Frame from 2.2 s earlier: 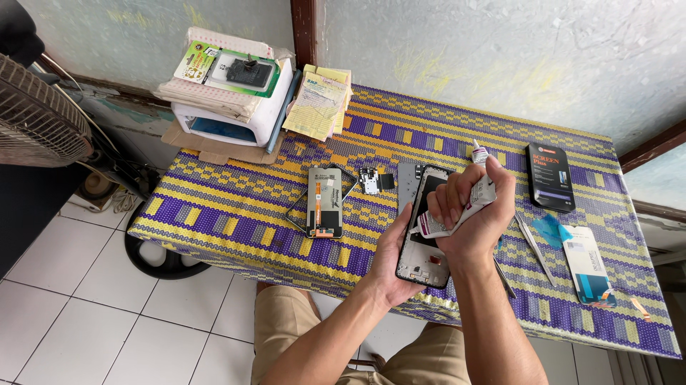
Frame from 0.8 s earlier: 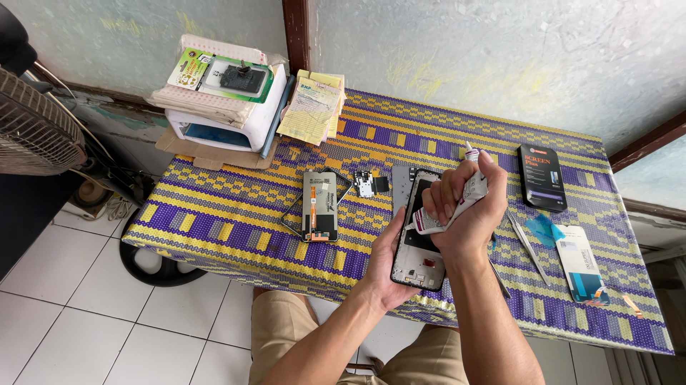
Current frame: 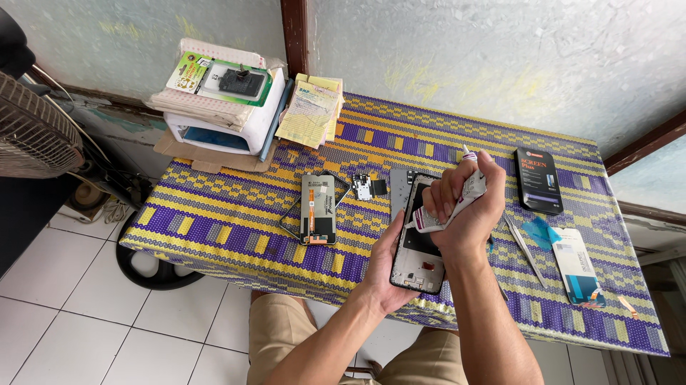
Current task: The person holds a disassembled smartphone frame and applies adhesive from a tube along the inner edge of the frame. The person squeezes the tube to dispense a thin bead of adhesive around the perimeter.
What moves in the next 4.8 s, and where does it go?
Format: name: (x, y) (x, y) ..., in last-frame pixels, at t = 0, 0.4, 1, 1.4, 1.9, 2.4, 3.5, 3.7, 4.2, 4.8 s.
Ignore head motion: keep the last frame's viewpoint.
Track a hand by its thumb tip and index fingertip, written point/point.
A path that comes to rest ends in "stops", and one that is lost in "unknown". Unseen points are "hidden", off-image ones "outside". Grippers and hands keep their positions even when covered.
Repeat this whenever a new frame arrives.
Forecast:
crumpled white adhesive tube: (452, 206) (454, 203) (455, 202) (455, 202) (457, 201) (459, 199) (460, 196) (461, 195) stops
right hand: (486, 158)/(461, 202) (488, 157)/(461, 199) (489, 153)/(463, 196) (489, 153)/(463, 195) (492, 152)/(464, 194) (496, 151)/(467, 194) (499, 145)/(469, 187) (498, 144)/(468, 186) (500, 142)/(470, 184) (503, 139)/(471, 181)

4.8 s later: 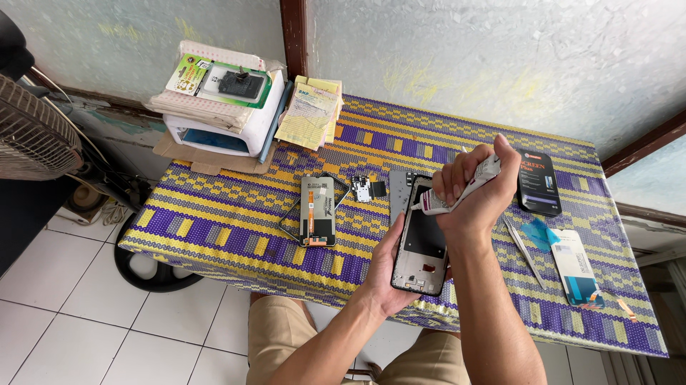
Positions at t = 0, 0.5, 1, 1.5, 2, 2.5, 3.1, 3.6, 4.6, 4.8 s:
black and silver smartphone frame: (426, 235) (425, 234) (425, 235) (425, 235) (425, 237) (427, 248) (411, 300) stops
crumpled white adhesive tube: (462, 191) (463, 189) (463, 189) (464, 187) (465, 186) (488, 188) (480, 220) (467, 227) (463, 227) (462, 224)
left hand: (410, 216)/(440, 224) (410, 216)/(438, 225) (408, 216)/(437, 224) (410, 216)/(438, 225) (410, 217)/(439, 226) (404, 231)/(456, 242) (384, 271)/(452, 299) (384, 274)/(447, 301) stops
right hand: (503, 142)/(471, 183) (502, 139)/(471, 181) (503, 139)/(472, 181) (504, 138)/(472, 180) (506, 136)/(475, 178) (554, 139)/(501, 181) (521, 168)/(487, 216) (497, 173)/(470, 222) stops

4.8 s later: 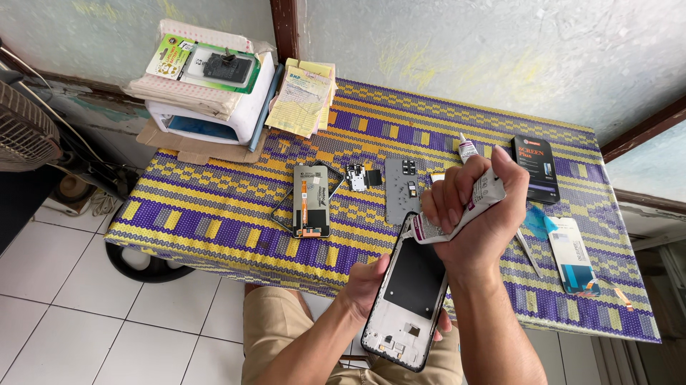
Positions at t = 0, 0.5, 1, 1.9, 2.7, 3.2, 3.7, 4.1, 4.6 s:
left hand: (383, 266)/(442, 291) (389, 264)/(427, 276) (389, 264)/(437, 280) (391, 266)/(427, 277) (392, 267)/(421, 278) (392, 268)/(419, 277) (391, 268)/(420, 275) (393, 269)/(420, 272) (393, 270)/(425, 272)
right hand: (496, 159)/(470, 208) (496, 158)/(469, 207) (495, 157)/(468, 204) (500, 155)/(473, 201) (502, 154)/(476, 200) (502, 153)/(477, 199) stops

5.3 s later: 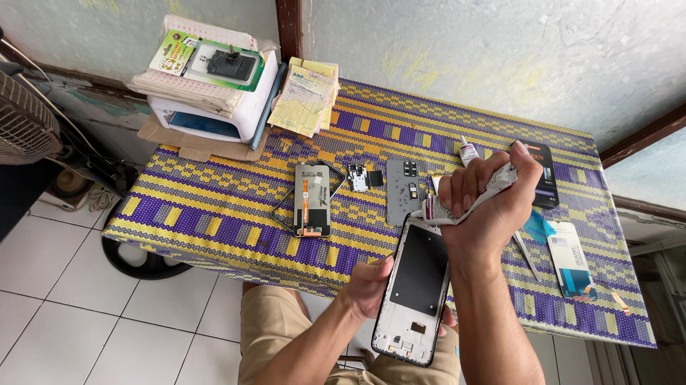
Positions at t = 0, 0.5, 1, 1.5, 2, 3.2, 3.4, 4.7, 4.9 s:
left hand: (393, 270)/(430, 275) (394, 269)/(422, 277) (394, 269)/(421, 272) (397, 271)/(422, 266) (399, 274)/(425, 257) stops

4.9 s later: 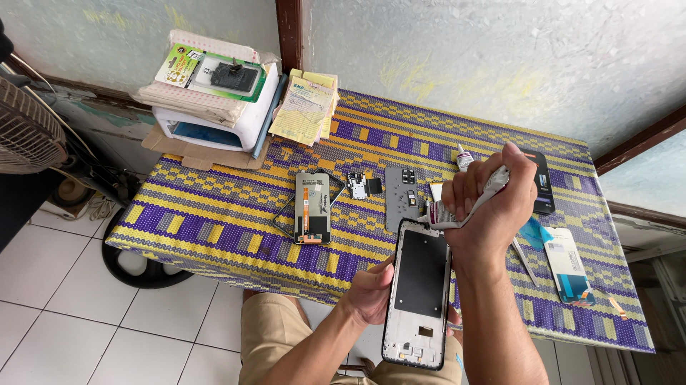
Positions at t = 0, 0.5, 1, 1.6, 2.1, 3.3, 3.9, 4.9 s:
crumpled white adhesive tube: (472, 206) (473, 205) (474, 205) (477, 206) (479, 207) (482, 207) (484, 208) (488, 209)
right hand: (511, 156)/(488, 197) (511, 154)/(488, 195) (513, 154)/(490, 197) (514, 154)/(492, 196) (515, 155)/(495, 196) (518, 155)/(496, 199) (520, 156)/(498, 200) (526, 156)/(504, 200)

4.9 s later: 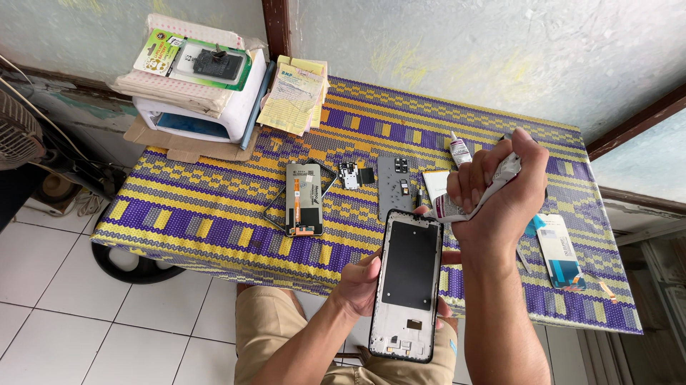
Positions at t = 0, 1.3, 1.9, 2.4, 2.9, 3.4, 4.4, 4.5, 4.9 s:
left hand: (380, 270)/(410, 251) (376, 271)/(404, 256) (376, 270)/(405, 255) (376, 269)/(402, 258) (376, 267)/(406, 259) (365, 267)/(424, 216) stops
right hand: (519, 141)/(496, 188) (522, 143)/(501, 189) (523, 143)/(500, 188) (526, 143)/(505, 189) (527, 142)/(505, 189) (526, 142)/(506, 190) stops

